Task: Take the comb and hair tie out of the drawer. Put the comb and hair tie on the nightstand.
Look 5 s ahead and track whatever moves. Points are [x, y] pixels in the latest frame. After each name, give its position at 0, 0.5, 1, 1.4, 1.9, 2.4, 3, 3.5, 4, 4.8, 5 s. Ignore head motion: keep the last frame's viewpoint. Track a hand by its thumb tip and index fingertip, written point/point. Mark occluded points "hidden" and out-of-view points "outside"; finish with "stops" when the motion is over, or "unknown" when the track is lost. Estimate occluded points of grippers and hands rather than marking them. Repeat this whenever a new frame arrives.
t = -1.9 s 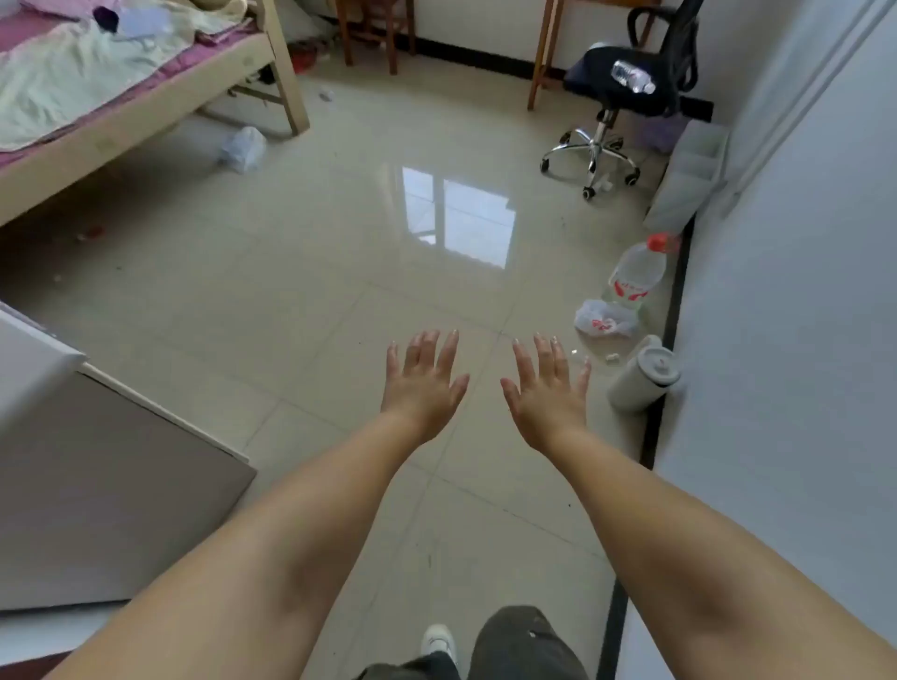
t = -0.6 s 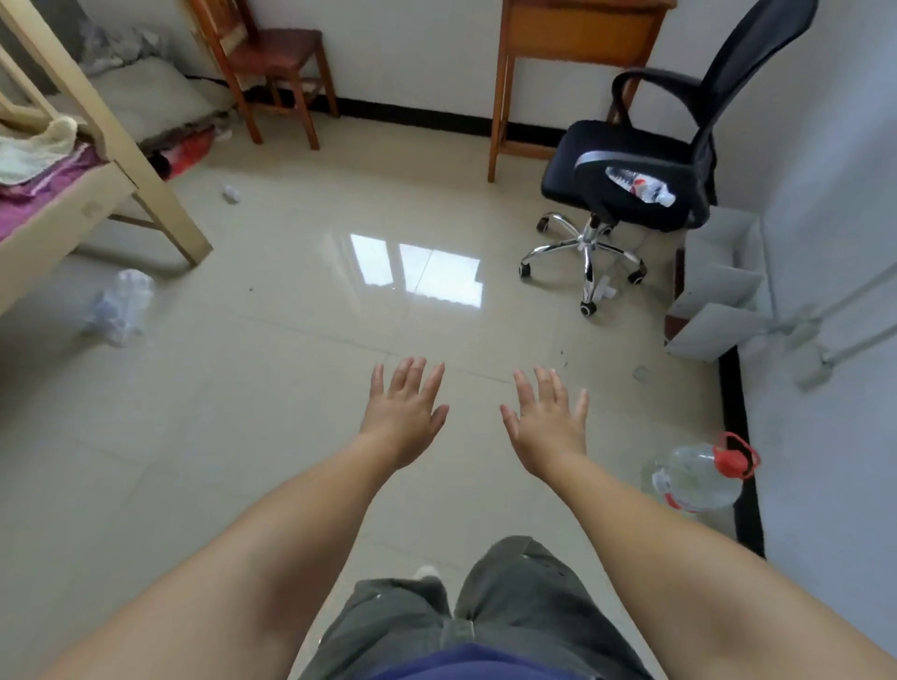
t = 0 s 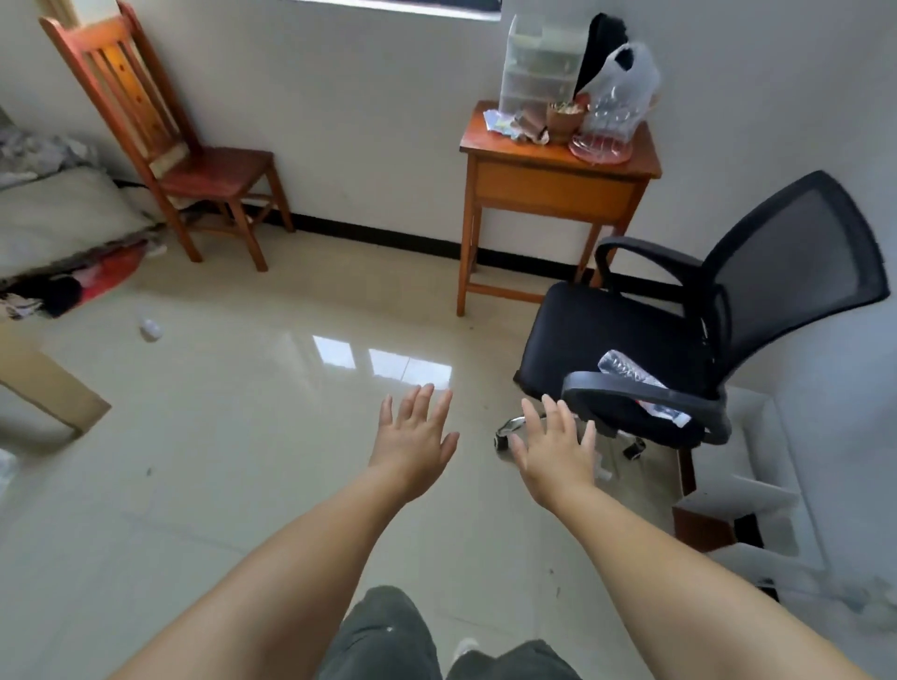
translucent plastic drawer: [544, 59] [544, 59] [544, 59] [544, 59] [542, 63] [543, 73] [541, 82] [541, 82] [541, 82] hidden hidden
pair of teal combs: hidden hidden hidden hidden hidden [538, 33] [538, 33] [535, 52] [546, 31] [325, 133] [233, 197]
beige scrunchie hair tie: hidden hidden hidden hidden hidden [527, 50] [527, 50] [535, 68] [528, 45] [302, 157] [210, 236]
left hand: [452, 425]/[442, 382] [441, 211]/[438, 192] [499, 123]/[496, 111] [522, 69]/[521, 76] [504, 44]/[515, 48] [508, 59]/[519, 62] [519, 55]/[521, 52] [521, 73]/[522, 78] [522, 49]/[521, 51] [289, 171]/[291, 164] [197, 251]/[200, 243]
right hand: [516, 431]/[527, 398] [493, 228]/[506, 215] [533, 130]/[544, 121] [547, 80]/[546, 86] [541, 75]/[540, 67] [543, 84]/[539, 76] [556, 51]/[552, 54] [549, 76]/[549, 76] [551, 58]/[557, 63] [330, 157]/[335, 155] [244, 223]/[251, 214]

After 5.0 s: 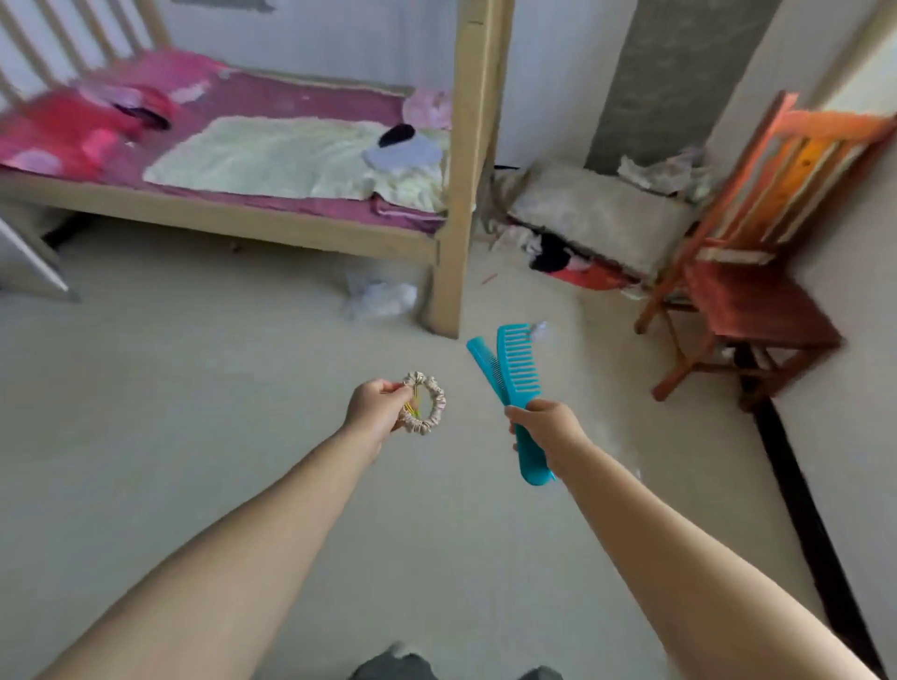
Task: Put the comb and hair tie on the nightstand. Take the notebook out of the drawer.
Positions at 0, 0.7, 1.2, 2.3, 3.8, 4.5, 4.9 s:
pair of teal combs: [520, 395] [50, 243] outside outside outside hidden hidden
beige scrunchie hair tie: [422, 402] outside outside outside outside hidden hidden
left hand: [410, 394]/[413, 394] outside outside outside outside outside outside/[2, 309]
right hand: [504, 419]/[514, 426] [54, 263]/[63, 266] outside outside outside outside outside

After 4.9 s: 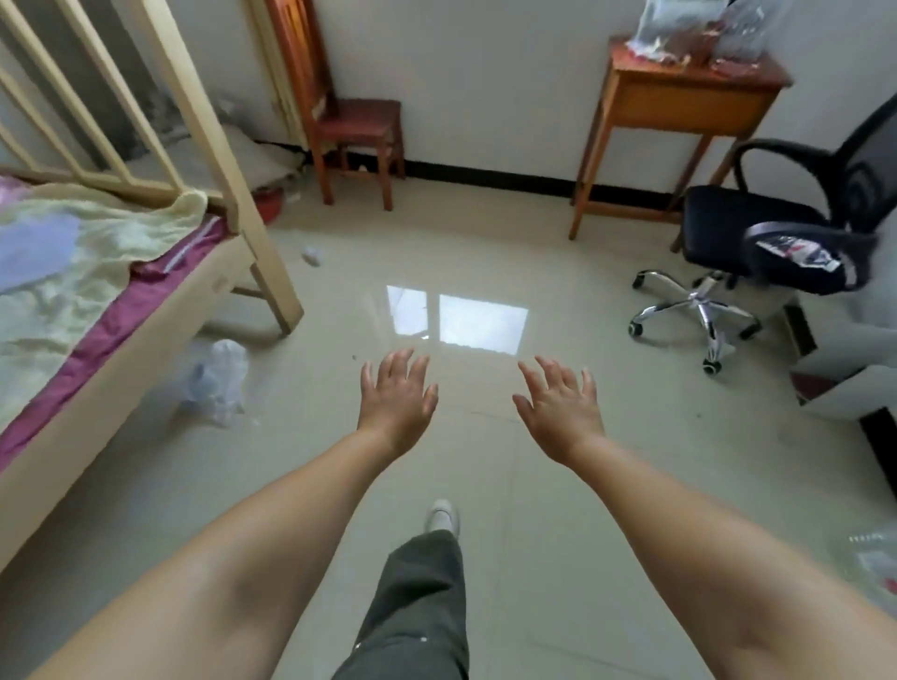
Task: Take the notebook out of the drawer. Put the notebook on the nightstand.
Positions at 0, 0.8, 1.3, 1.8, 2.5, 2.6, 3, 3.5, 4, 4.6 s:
translucent plastic drawer: [687, 14] [687, 14] [687, 14] [687, 14] [687, 14] [687, 14] outside outside outside hidden
green cartoon notebook: hidden outside outside outside [675, 17] [676, 13] [702, 5] [695, 10] [645, 19] [533, 63]
left hand: [431, 384]/[421, 354] [639, 138]/[633, 131] [639, 71]/[634, 67] [656, 20]/[652, 8] [662, 10]/[659, 5] [661, 9]/outside [663, 5]/[653, 6] outside [610, 22]/[618, 21] [547, 62]/[547, 56]
right hand: [519, 392]/[524, 360] [703, 156]/[710, 147] [684, 81]/[688, 77] [704, 4]/[705, 7] outside/[696, 12] outside/[703, 5] outside outside outside [558, 37]/[551, 44]

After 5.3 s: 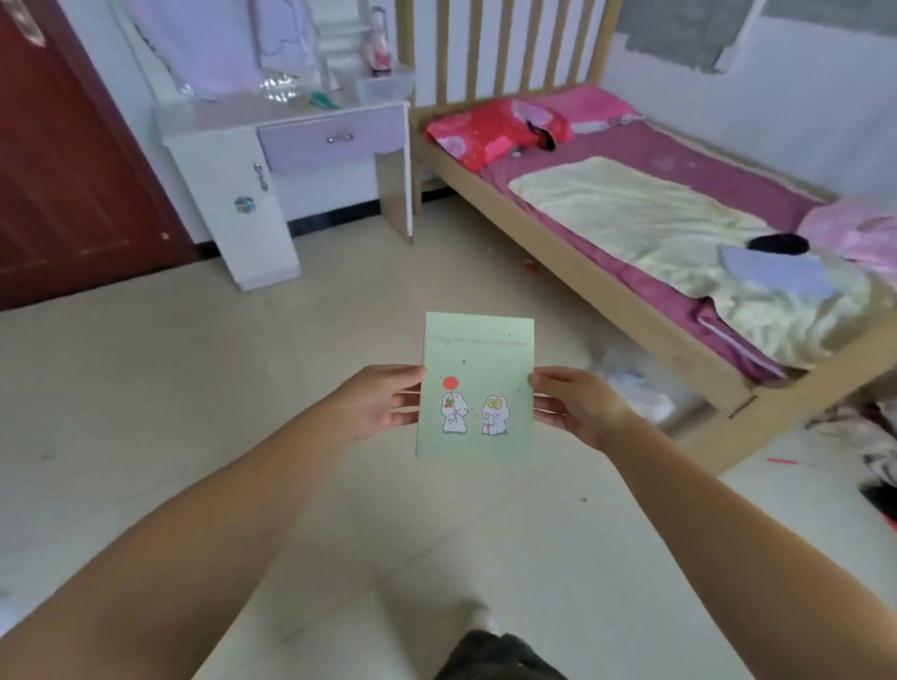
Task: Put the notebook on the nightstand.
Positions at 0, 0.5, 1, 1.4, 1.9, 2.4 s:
green cartoon notebook: [476, 387] [341, 232] [297, 145] [271, 101] [258, 97] [267, 107]
left hand: [428, 371]/[435, 374] [306, 237]/[309, 237] [270, 148]/[271, 151] [250, 107]/[251, 109] [238, 97]/[241, 100] [257, 109]/[248, 108]
right hand: [528, 382]/[519, 377] [371, 219]/[368, 218] [318, 137]/[316, 136] [288, 95]/[285, 94] [275, 93]/[275, 98] [280, 108]/[287, 112]

